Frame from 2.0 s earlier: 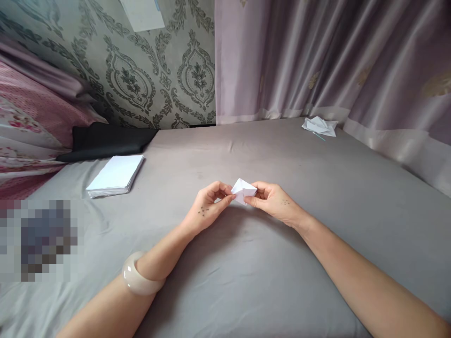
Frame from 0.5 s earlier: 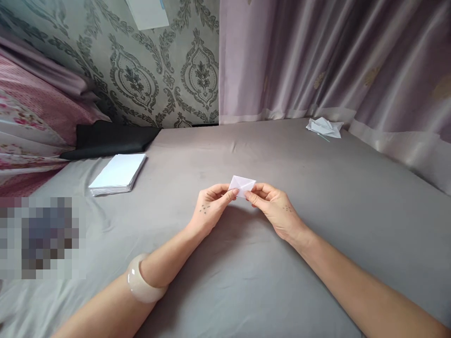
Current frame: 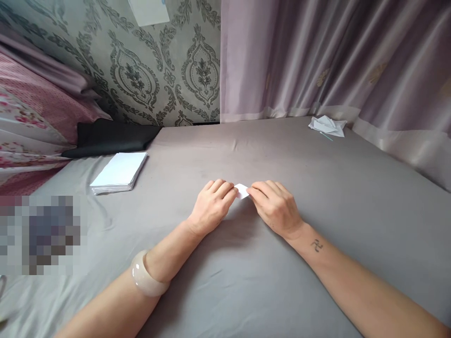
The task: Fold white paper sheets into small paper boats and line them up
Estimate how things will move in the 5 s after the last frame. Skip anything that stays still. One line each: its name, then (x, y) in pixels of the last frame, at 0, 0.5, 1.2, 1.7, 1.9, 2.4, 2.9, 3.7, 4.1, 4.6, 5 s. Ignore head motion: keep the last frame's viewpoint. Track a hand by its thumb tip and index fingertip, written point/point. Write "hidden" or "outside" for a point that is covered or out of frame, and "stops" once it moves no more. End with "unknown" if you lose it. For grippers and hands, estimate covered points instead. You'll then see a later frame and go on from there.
small folded white paper boat: (242, 191) (239, 197) (239, 196) (239, 196) (239, 195) (239, 196) (240, 196) (237, 197) (238, 196) (243, 195) (243, 200)
left hand: (232, 194)/(237, 197) (232, 201)/(233, 205) (231, 196)/(229, 202) (232, 197)/(230, 201) (232, 198)/(229, 202) (232, 198)/(228, 203) (232, 201)/(238, 205) (224, 214)/(225, 218) (236, 199)/(231, 197) (240, 200)/(237, 194) (246, 199)/(244, 203)
right hand: (255, 193)/(247, 196) (249, 202)/(248, 206) (247, 196)/(249, 203) (246, 196)/(250, 203) (246, 196)/(251, 205) (246, 197)/(251, 205) (248, 197)/(245, 199) (259, 207)/(246, 205) (249, 203)/(248, 205) (246, 198)/(245, 194) (247, 199)/(247, 205)

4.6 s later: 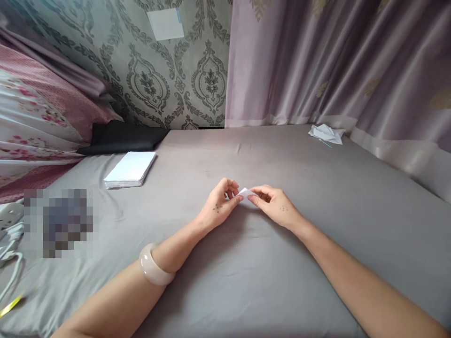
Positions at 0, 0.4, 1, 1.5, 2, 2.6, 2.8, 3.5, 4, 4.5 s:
left hand: (244, 197)/(240, 192) (249, 196)/(247, 200) (251, 197)/(243, 205) (247, 192)/(245, 196) (251, 195)/(248, 195) (245, 191)/(243, 191) (246, 192)/(243, 192) (248, 195)/(247, 196) (247, 188)/(252, 195) (250, 196)/(248, 206)
right hand: (249, 196)/(247, 193) (251, 196)/(250, 202) (251, 195)/(248, 195) (256, 192)/(255, 189) (252, 193)/(254, 195) (257, 191)/(252, 188) (255, 193)/(250, 192) (256, 193)/(254, 196) (255, 194)/(250, 197) (257, 198)/(252, 202)

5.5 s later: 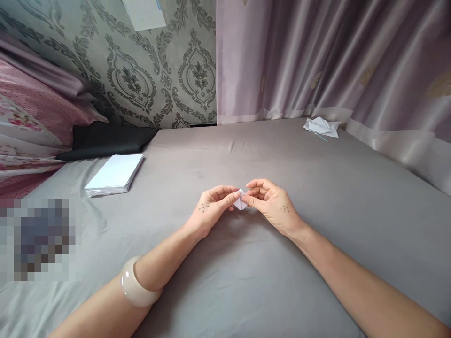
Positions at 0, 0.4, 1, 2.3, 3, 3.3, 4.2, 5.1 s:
left hand: (241, 195)/(240, 194) (242, 194)/(239, 200) (245, 203)/(246, 197) (237, 201)/(242, 200) (228, 200)/(237, 197) (227, 200)/(238, 201) (235, 201)/(238, 205) (230, 205)/(236, 206)
right hand: (242, 196)/(247, 188) (241, 196)/(239, 201) (243, 192)/(243, 192) (243, 198)/(240, 201) (249, 195)/(246, 197) (252, 198)/(239, 198) (248, 205)/(243, 207) (243, 204)/(243, 212)

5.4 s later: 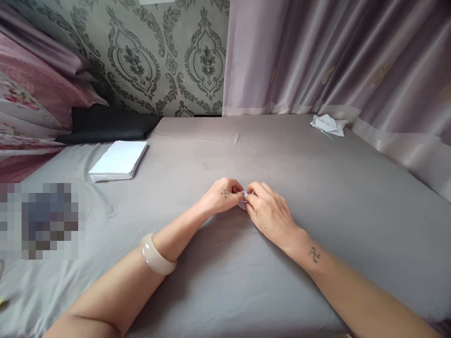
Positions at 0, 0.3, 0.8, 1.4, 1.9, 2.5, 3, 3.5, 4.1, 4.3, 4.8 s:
small folded white paper boat: (243, 200) (242, 201) (243, 198) (242, 200) (243, 201) (242, 193) (242, 191) (244, 191) (242, 193) (242, 193) (256, 173)
left hand: (241, 194)/(243, 197) (242, 195)/(243, 198) (236, 197)/(247, 189) (236, 197)/(244, 197) (232, 197)/(239, 201) (236, 194)/(240, 189) (233, 199)/(244, 196) (241, 194)/(241, 198) (234, 197)/(239, 196) (239, 200)/(242, 201) (225, 165)/(224, 172)
right hand: (251, 199)/(248, 206) (250, 200)/(246, 206) (249, 198)/(248, 206) (248, 197)/(248, 204) (253, 199)/(248, 206) (250, 203)/(247, 195) (248, 198)/(243, 197) (248, 198)/(246, 204) (258, 198)/(251, 200) (255, 199)/(250, 205) (266, 184)/(260, 188)

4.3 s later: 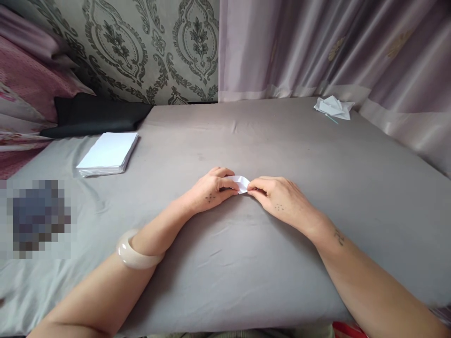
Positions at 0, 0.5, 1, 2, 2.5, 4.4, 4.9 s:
small folded white paper boat: (240, 184) (254, 162) (303, 128) stops
left hand: (236, 191)/(240, 192) (220, 154)/(221, 162) (224, 163)/(221, 170) (221, 169)/(218, 175) (108, 150)/(104, 150) (119, 146)/(106, 149) unknown
right hand: (253, 189)/(248, 196) (265, 174)/(259, 178) (309, 136)/(302, 136) (246, 182)/(239, 182) (243, 180)/(239, 181) stops

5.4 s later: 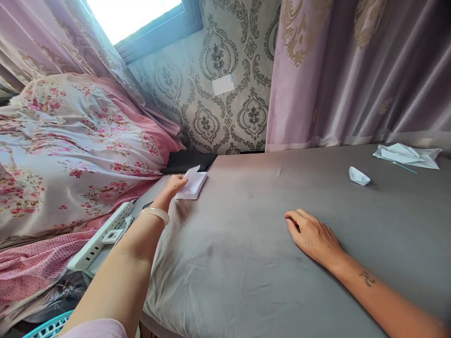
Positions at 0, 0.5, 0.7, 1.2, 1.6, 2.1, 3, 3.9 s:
white paper sheet: (190, 180) (235, 174) (280, 194) (293, 194) (282, 214) (283, 214) (282, 213) (288, 210)
left hand: (191, 182)/(188, 183) (235, 181)/(231, 174) (270, 200)/(270, 192) (269, 201)/(268, 197) (258, 223)/(276, 217) (274, 220)/(271, 226) (283, 225)/(281, 229) (283, 222)/(296, 223)
right hand: (292, 220)/(287, 222) (291, 219)/(285, 220) (299, 205)/(292, 214) (308, 203)/(307, 211) (314, 230)/(293, 225) (301, 224)/(298, 231) (300, 224)/(293, 223) (310, 220)/(291, 206)

